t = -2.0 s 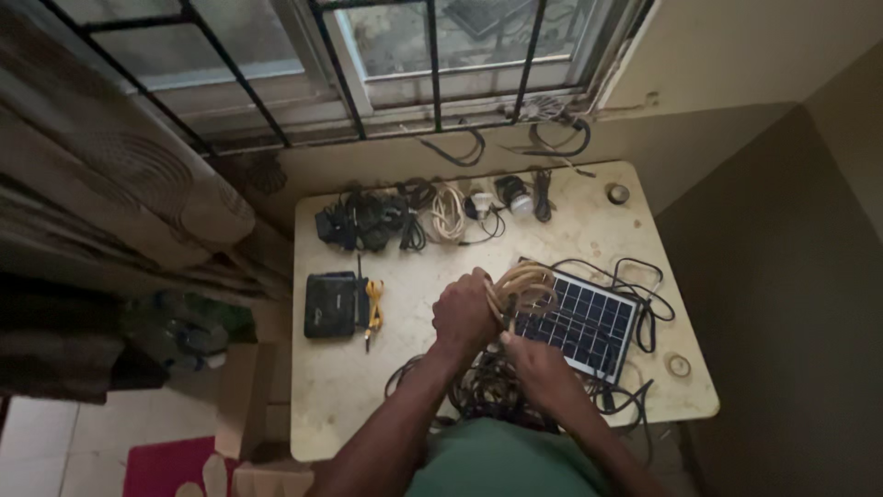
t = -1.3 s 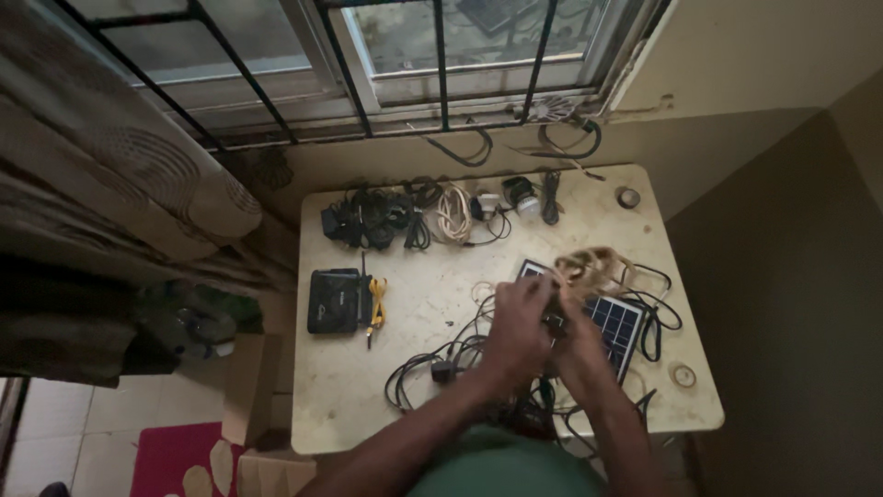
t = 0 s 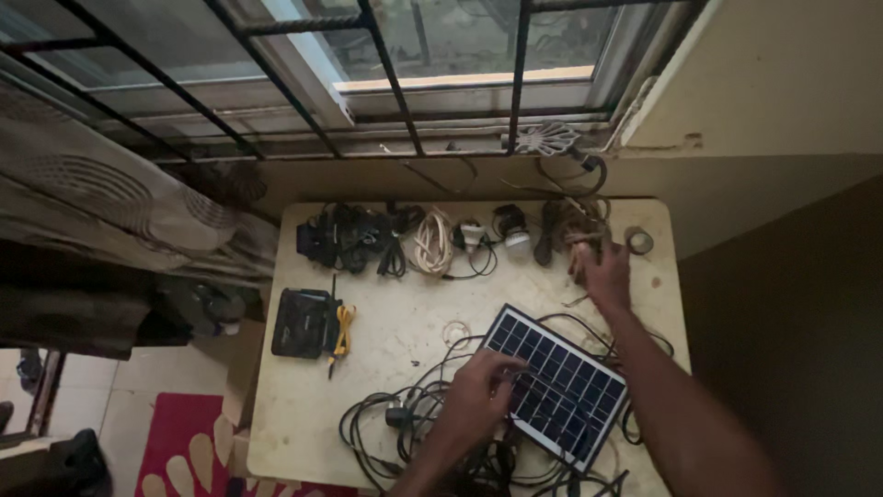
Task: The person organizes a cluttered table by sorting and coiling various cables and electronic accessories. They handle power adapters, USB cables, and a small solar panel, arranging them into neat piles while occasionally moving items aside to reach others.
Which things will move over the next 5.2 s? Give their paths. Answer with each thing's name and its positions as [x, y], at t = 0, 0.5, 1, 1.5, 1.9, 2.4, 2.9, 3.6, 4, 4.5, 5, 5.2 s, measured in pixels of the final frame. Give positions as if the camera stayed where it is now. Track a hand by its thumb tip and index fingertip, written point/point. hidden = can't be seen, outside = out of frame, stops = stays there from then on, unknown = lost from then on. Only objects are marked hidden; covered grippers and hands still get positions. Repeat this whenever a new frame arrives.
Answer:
dark tape roll: [639, 240] [639, 240] [686, 279] outside outside outside stops
thick black power cord: hidden hidden hidden hidden hidden hidden [485, 447] [491, 435] [450, 424] [446, 446] [424, 426] [364, 358]
left hand: [509, 378]/[523, 364] [504, 386]/[516, 372] [513, 393]/[526, 381] [599, 478]/[616, 452] [564, 462]/[580, 443] [420, 458]/[435, 442] outside/[440, 455] [444, 437]/[460, 425] [422, 484]/[423, 416] [377, 491]/outside [332, 470]/[375, 490] [194, 396]/[253, 419]
right hand: [580, 246]/[604, 230] [615, 262]/[627, 261] [680, 311]/[675, 295] outside outside [495, 481]/[501, 467] [502, 404]/[510, 419] [563, 457]/outside [519, 436]/[485, 437] [534, 425]/[502, 419] [451, 434]/[460, 433] [488, 410]/[480, 427]

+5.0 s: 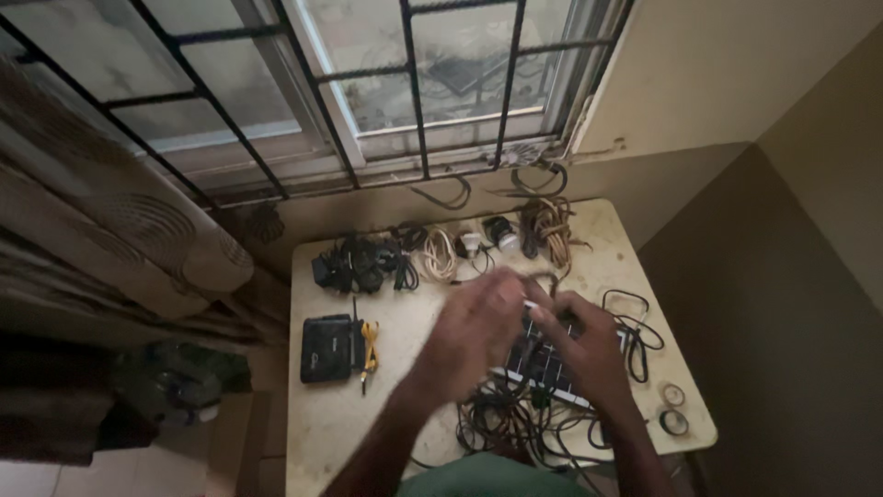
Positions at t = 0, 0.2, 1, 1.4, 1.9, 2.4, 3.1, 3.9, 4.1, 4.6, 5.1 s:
thick black power cord: [535, 283] [487, 241] [490, 278] [453, 282] [526, 287] [514, 244] [515, 291] [508, 294] [483, 297] [459, 292] [555, 339]
left hand: [508, 282]/[531, 302] [412, 245]/[460, 246] [467, 246]/[493, 262] [400, 232]/[431, 242] [525, 314]/[538, 356] [450, 292]/[458, 334] [510, 285]/[524, 283] [504, 267]/[520, 283] [475, 257]/[486, 270] [441, 233]/[457, 255] [574, 386]/[555, 378]
right hand: [541, 311]/[543, 318] [561, 288]/[554, 311] [525, 356]/[521, 359] [572, 314]/[563, 316] [540, 284]/[533, 242] [593, 260]/[599, 238] [516, 320]/[515, 310] [510, 330]/[501, 330] [507, 341]/[494, 326] [513, 392]/[498, 374] [559, 352]/[595, 320]

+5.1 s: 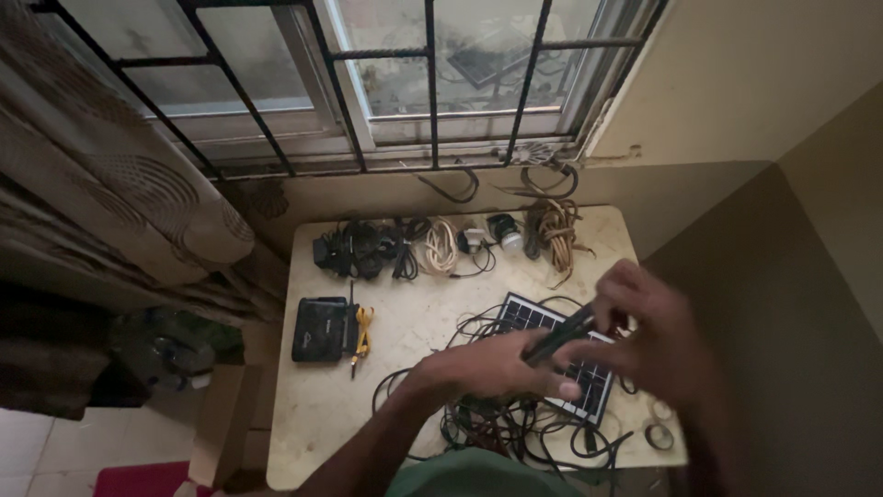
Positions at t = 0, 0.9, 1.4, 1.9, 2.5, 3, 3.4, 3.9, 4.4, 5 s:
thick black power cord: [555, 338] [525, 301] [497, 288] [496, 290] [445, 272] [510, 310] [535, 359] [518, 362] [544, 363] [570, 413]
left hand: [569, 388]/[550, 377] [524, 301]/[537, 341] [515, 283]/[530, 285] [513, 270]/[543, 294] [438, 238]/[455, 272] [551, 314]/[522, 329] [558, 404]/[551, 389] [540, 403]/[547, 381] [540, 387]/[526, 373] [558, 393]/[548, 394]
right hand: [558, 352]/[599, 324] [582, 303]/[579, 282] [568, 296]/[560, 267] [546, 338]/[521, 298] [541, 342]/[543, 331] [516, 405]/[500, 393] [557, 349]/[553, 338] [539, 389]/[513, 322] [546, 379]/[550, 359] [583, 386]/[559, 421]

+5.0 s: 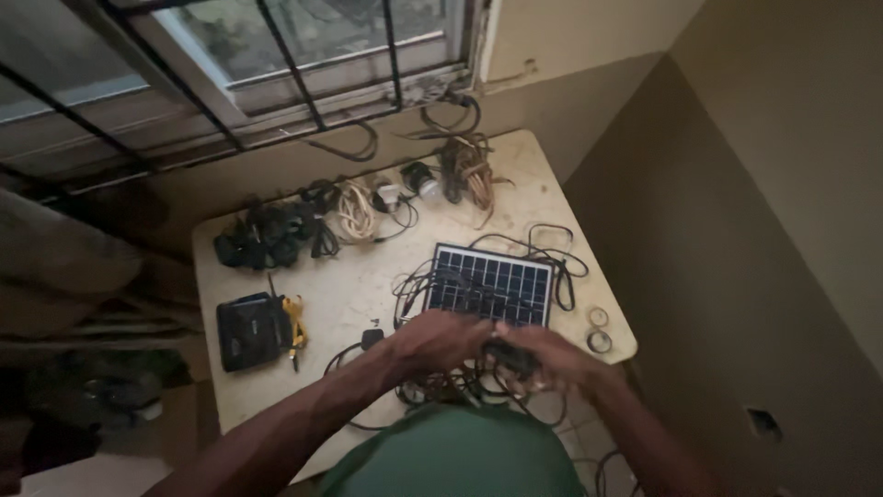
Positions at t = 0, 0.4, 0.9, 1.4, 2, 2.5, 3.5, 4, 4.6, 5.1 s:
clear yellowish tape roll: [597, 316] [590, 307] [555, 295] [500, 276] [450, 285] [448, 283] [444, 288] [442, 289] [436, 301] [439, 311]
thick black power cord: [502, 353] [504, 307] [460, 281] [435, 270] [438, 271] [442, 270] [458, 294] [469, 322] [449, 328] [422, 310]
left hand: [487, 339]/[479, 341] [503, 316]/[494, 326] [460, 292]/[454, 297] [429, 267]/[439, 278] [424, 271]/[427, 297] [433, 274]/[448, 281] [433, 309]/[464, 283] [450, 343]/[478, 305] [451, 383]/[442, 324] [419, 312]/[406, 294]
right hand: [508, 325]/[494, 363] [580, 277]/[574, 282] [581, 307]/[585, 306] [509, 293]/[497, 277] [458, 296]/[458, 296] [456, 292]/[458, 295] [471, 300]/[461, 298] [444, 327]/[432, 294] [437, 302]/[420, 304] [440, 307]/[422, 301]

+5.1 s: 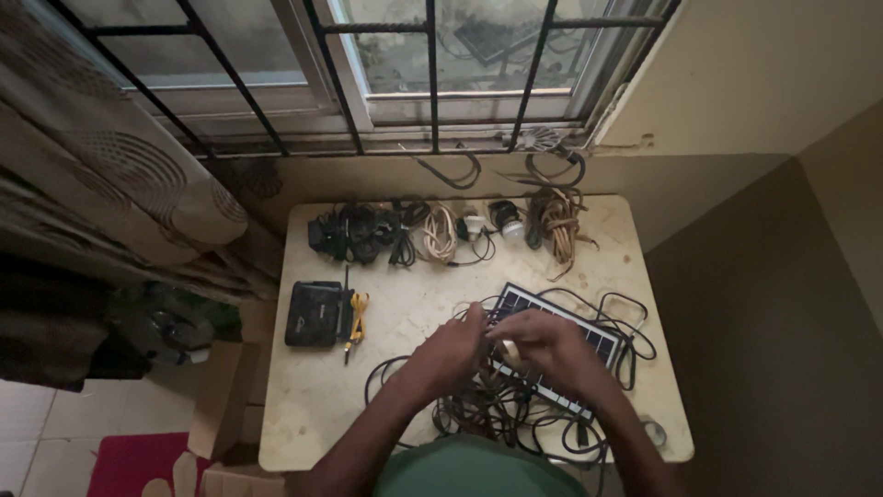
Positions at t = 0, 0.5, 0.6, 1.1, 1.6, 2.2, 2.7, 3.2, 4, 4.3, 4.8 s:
clear yellowish tape roll: [509, 352] [528, 341] [529, 340] hidden hidden hidden hidden hidden [585, 353] [579, 348] [630, 362]
thick black power cord: [486, 345] [513, 311] [514, 311] [520, 313] [526, 326] [512, 311] [508, 310] [514, 317] [445, 301] [503, 322] [522, 353]
left hand: [483, 346]/[475, 325] [498, 326]/[490, 296] [501, 320]/[495, 309] [510, 305]/[496, 303] [514, 333]/[521, 329] [505, 319]/[506, 310] [491, 306]/[515, 316] [508, 316]/[520, 341] [440, 282]/[445, 305] [538, 335]/[511, 343] [527, 337]/[530, 365]
right hand: [507, 348]/[492, 337] [529, 317]/[519, 331] [535, 318]/[527, 322] [527, 326]/[515, 337] [535, 333]/[527, 325] [525, 320]/[530, 321] [525, 313]/[521, 325] [513, 332]/[517, 331] [597, 320]/[585, 335] [594, 320]/[563, 319] [606, 364]/[642, 328]

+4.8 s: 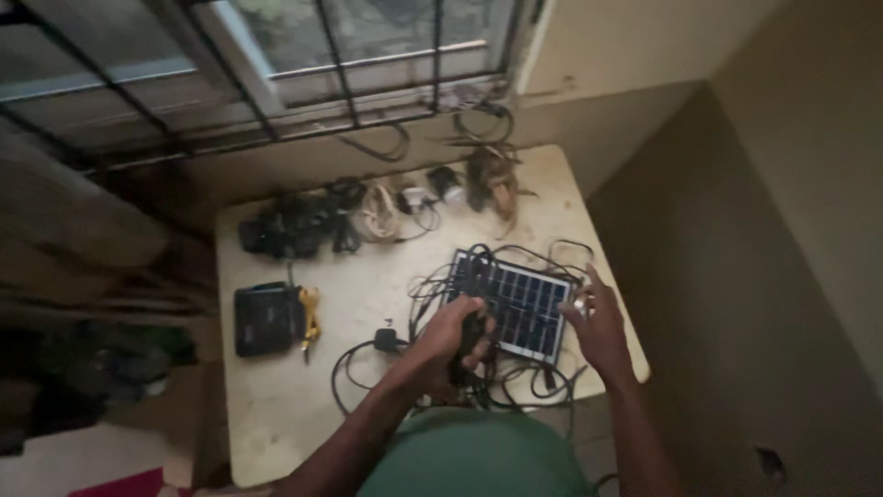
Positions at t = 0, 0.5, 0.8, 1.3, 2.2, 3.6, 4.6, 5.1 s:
clear yellowish tape roll: [581, 302] [602, 315] [614, 322] [632, 332] stops
thick black power cord: [472, 318] [472, 318] [460, 312] [482, 253] [369, 253] [352, 260] stops
black cable with three-pin plug: [385, 338] [385, 338] [385, 338] [385, 338] hidden [391, 327] [402, 338] [349, 354]
left hand: [476, 300]/[484, 327] [480, 307]/[483, 326] [464, 305]/[474, 317] [487, 257]/[494, 248] [380, 311]/[373, 301] [362, 344]/[361, 332] [404, 346]/[410, 336] [368, 361]/[349, 338]
right hand: [560, 309]/[589, 268] [592, 367]/[616, 333] [594, 345]/[614, 315] [483, 283]/[493, 261] [388, 261]/[376, 245] [396, 250]/[385, 221] [495, 321]/[502, 300] [523, 312]/[529, 300]

